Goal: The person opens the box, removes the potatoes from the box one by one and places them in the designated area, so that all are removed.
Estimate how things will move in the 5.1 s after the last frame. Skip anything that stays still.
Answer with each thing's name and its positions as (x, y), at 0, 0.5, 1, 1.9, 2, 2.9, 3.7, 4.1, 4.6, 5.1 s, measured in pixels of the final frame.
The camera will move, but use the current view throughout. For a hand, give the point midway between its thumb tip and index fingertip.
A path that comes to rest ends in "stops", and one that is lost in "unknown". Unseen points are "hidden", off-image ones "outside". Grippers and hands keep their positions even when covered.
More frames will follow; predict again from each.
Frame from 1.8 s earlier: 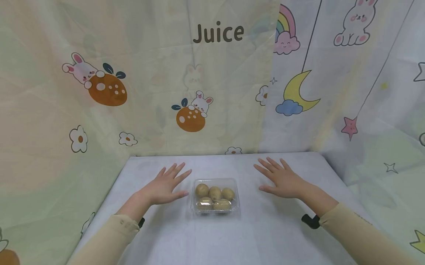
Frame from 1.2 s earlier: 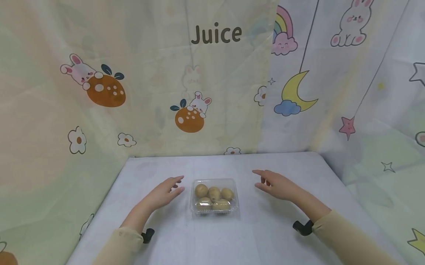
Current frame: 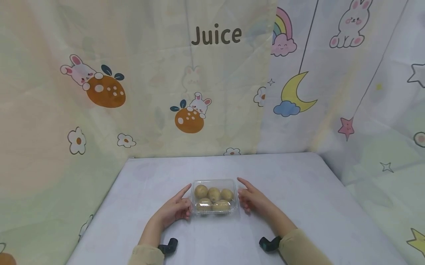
right hand: (240, 185) (236, 188) (235, 189) (235, 190) (235, 190) (236, 190) (238, 193) stops

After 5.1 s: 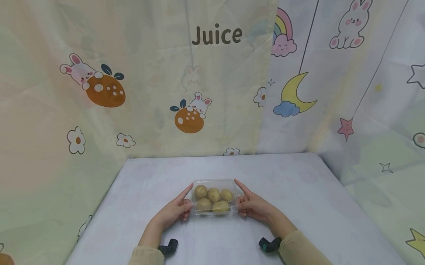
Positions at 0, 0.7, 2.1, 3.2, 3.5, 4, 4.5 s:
clear plastic clamshell box: (214, 197) (214, 196) (214, 190) (214, 185) (214, 185) (214, 188) (214, 189)
right hand: (237, 194) (236, 192) (235, 175) (233, 168) (233, 170) (233, 173) (234, 174)

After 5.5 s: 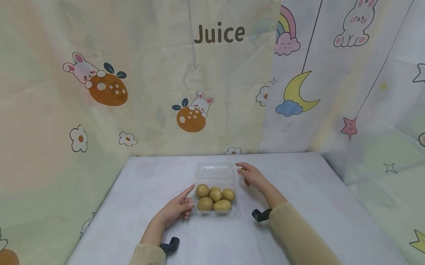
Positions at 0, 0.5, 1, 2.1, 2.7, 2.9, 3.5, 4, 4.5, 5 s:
small yellow potato: (228, 194) (228, 194) (228, 194) (227, 194) (227, 194) (228, 193) (227, 189) (232, 182) (243, 179) (251, 181)
right hand: (238, 168) (227, 178) (228, 192) (227, 197) (228, 197) (228, 197) (228, 191) (232, 184) (243, 179) (252, 181)

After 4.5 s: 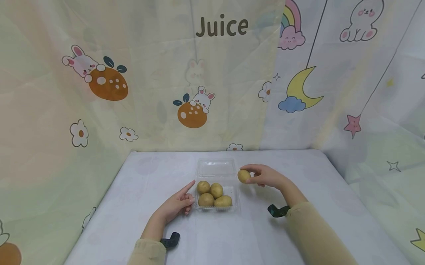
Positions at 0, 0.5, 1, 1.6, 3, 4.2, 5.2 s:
small yellow potato: (244, 176) (252, 178) (255, 181) (256, 182) (261, 184) stops
right hand: (244, 176) (253, 178) (257, 181) (257, 182) (259, 182) (258, 175) (242, 174)

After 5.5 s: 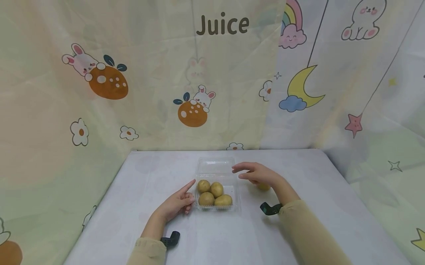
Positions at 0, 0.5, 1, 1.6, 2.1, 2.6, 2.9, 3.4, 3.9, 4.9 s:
right hand: (236, 174) (230, 177) (227, 179) (223, 183) (219, 185) (218, 187) (218, 188) stops

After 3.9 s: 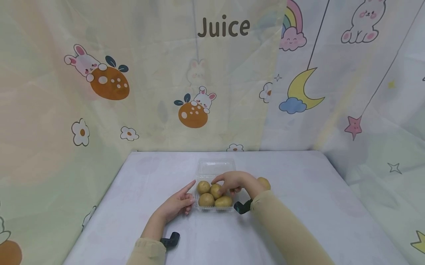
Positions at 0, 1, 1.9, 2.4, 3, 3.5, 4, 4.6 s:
small yellow potato: (216, 191) (217, 191) (222, 182) (233, 178) (257, 176) (269, 176) (275, 180) (276, 183)
right hand: (216, 191) (215, 191) (223, 183) (234, 178) (259, 176) (271, 175) (278, 179) (278, 181)

